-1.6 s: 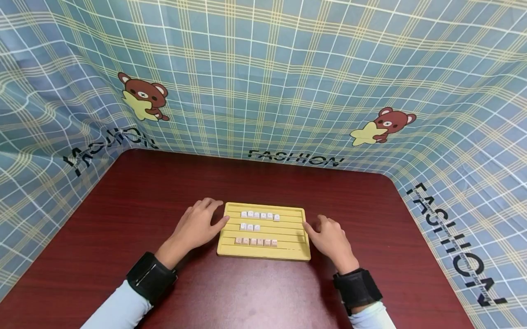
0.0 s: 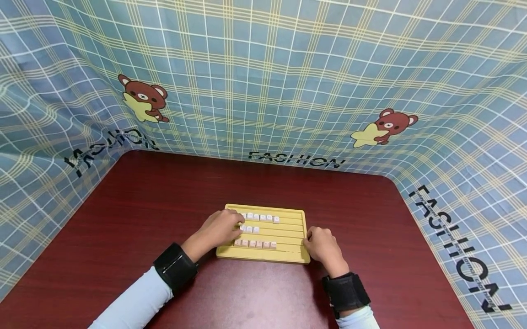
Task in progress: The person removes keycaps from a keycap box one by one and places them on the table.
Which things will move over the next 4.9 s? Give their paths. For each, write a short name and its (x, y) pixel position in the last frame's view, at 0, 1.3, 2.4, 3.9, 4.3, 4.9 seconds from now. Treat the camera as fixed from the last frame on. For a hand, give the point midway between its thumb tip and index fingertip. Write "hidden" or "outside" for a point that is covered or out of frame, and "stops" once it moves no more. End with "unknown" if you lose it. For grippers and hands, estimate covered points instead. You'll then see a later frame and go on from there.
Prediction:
white keycap: (243, 228) (244, 231) (234, 224) (199, 219) stops
left hand: (244, 229) (244, 232) (235, 225) (198, 221) stops

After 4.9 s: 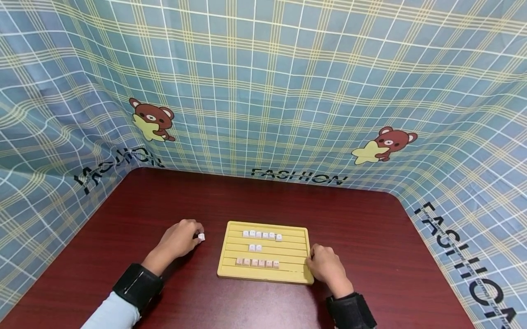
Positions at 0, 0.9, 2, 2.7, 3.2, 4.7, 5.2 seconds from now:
white keycap: (245, 233) (245, 233) (245, 233) (247, 234) (247, 234) (234, 225) (222, 228)
left hand: (200, 238) (213, 227) (247, 231) (247, 236) (245, 238) (234, 227) (222, 230)

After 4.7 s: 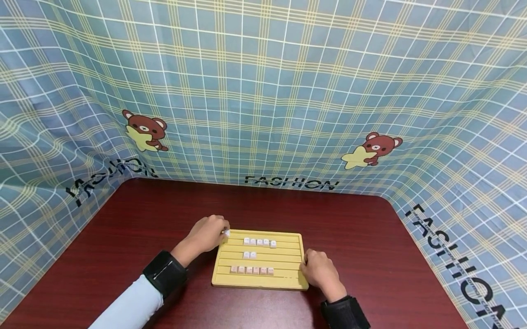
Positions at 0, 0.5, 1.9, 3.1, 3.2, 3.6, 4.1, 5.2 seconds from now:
white keycap: (227, 232) (215, 235) (212, 240) hidden hidden hidden (212, 240) (212, 240)
left hand: (228, 234) (216, 237) (212, 241) (226, 238) (228, 239) (239, 243) (246, 255) (248, 256)

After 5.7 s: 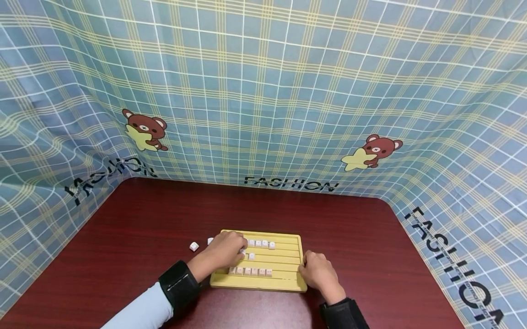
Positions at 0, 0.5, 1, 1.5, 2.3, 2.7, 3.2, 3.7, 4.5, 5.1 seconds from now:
white keycap: (243, 251) (233, 248) (224, 243) (215, 241) (212, 244) stops
left hand: (242, 254) (232, 252) (225, 246) (216, 243) (212, 248) (213, 249) (213, 249) (215, 248) (246, 249) (252, 253)

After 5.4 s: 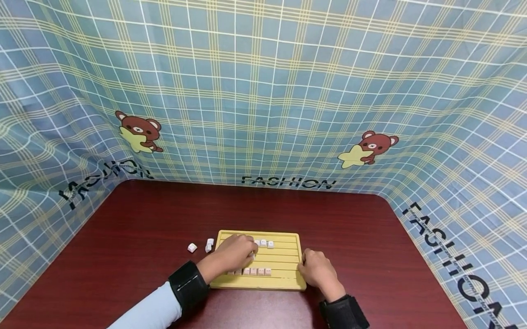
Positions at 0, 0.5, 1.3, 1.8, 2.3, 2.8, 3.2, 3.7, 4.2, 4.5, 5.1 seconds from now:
white keycap: (253, 256) (253, 256) (253, 256) (249, 254) (237, 251) (226, 249) (221, 249) (218, 249) (212, 251) stops
left hand: (254, 256) (255, 258) (254, 259) (250, 255) (237, 252) (227, 251) (222, 251) (219, 250) (213, 252) stops

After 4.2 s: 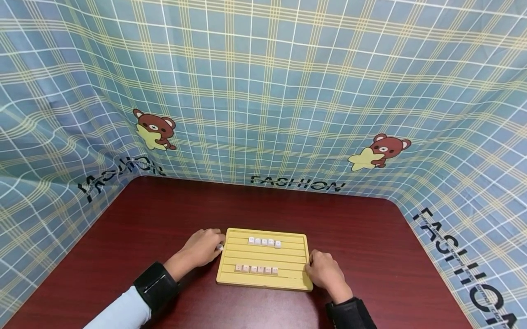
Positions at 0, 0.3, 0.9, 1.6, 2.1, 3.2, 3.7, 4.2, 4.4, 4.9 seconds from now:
left hand: (222, 249) (220, 250) (219, 251) (234, 259) (240, 273) (237, 271) (238, 271) (239, 270) (238, 271) (235, 264)

